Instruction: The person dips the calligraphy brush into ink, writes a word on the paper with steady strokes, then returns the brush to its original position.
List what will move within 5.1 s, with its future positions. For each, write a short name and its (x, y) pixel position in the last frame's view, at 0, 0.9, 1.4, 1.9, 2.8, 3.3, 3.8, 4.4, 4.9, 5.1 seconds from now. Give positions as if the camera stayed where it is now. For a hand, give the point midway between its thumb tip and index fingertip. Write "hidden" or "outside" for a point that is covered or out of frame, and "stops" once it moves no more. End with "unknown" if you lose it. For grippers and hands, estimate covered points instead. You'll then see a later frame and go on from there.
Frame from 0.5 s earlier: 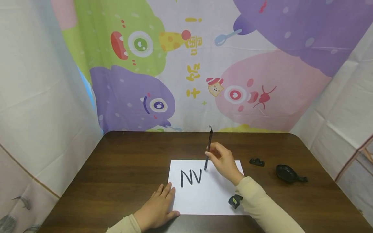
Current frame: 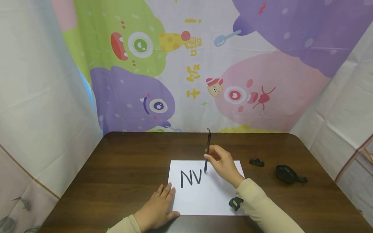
dark calligraphy brush: (207, 152) (207, 157) (207, 160) (208, 162) (220, 149) (221, 146) (217, 148) (216, 149) stops
right hand: (202, 152) (202, 156) (202, 160) (202, 162) (213, 150) (215, 147) (212, 147) (210, 148) (209, 151) (209, 152)

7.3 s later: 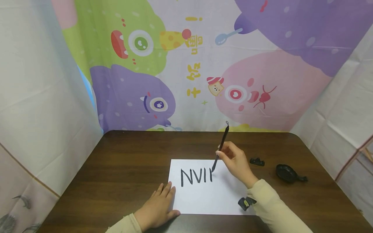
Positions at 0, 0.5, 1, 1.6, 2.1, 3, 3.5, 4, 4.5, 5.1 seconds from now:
dark calligraphy brush: (220, 149) (219, 146) (219, 148) (221, 149) (221, 152) (214, 156) (211, 158) (223, 147) (230, 143) (231, 146)
right hand: (215, 150) (213, 146) (213, 148) (216, 149) (215, 152) (209, 157) (206, 157) (217, 148) (223, 144) (225, 146)

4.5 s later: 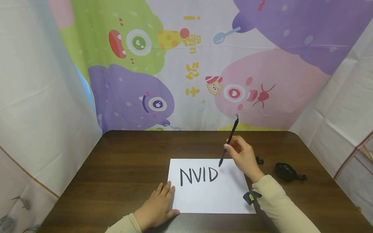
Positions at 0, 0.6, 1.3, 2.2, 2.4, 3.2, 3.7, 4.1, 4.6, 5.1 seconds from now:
dark calligraphy brush: (228, 142) (230, 145) (228, 147) (228, 152) (227, 153) (226, 157) (232, 149) (236, 145) (235, 146) (232, 147)
right hand: (222, 143) (224, 145) (222, 148) (221, 152) (221, 153) (220, 157) (225, 150) (230, 146) (228, 146) (226, 147)

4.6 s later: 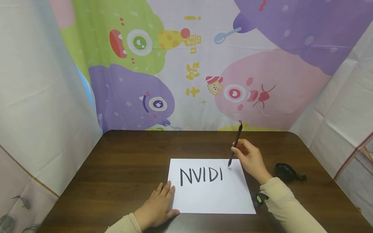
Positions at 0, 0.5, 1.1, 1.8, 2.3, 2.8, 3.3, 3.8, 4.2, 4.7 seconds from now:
dark calligraphy brush: (235, 146) (233, 147) (230, 151) (230, 155) (230, 159) (231, 160) (237, 149) (238, 148) (239, 148) (241, 151)
right hand: (228, 146) (226, 147) (224, 151) (224, 156) (223, 160) (224, 161) (230, 149) (231, 147) (232, 148) (234, 151)

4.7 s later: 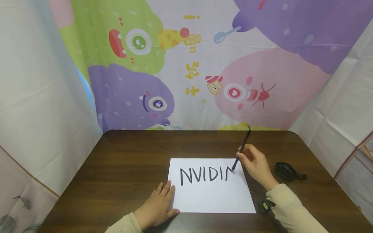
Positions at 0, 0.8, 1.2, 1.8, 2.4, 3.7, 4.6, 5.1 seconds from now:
dark calligraphy brush: (241, 151) (245, 156) (246, 160) (247, 157) (240, 148) (236, 151) (239, 150) (240, 151)
right hand: (234, 151) (237, 157) (239, 160) (240, 157) (233, 149) (230, 150) (233, 151) (234, 151)

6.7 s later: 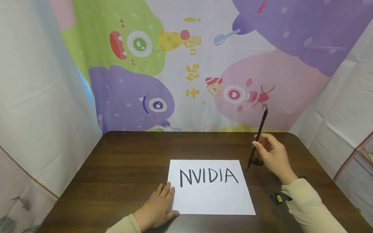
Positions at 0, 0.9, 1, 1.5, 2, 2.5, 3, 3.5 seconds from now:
dark calligraphy brush: (257, 140) (282, 128) (284, 128) (287, 130) (287, 139) (284, 146) (273, 148) (264, 153)
right hand: (250, 140) (274, 123) (277, 123) (280, 125) (281, 133) (278, 139) (267, 139) (258, 143)

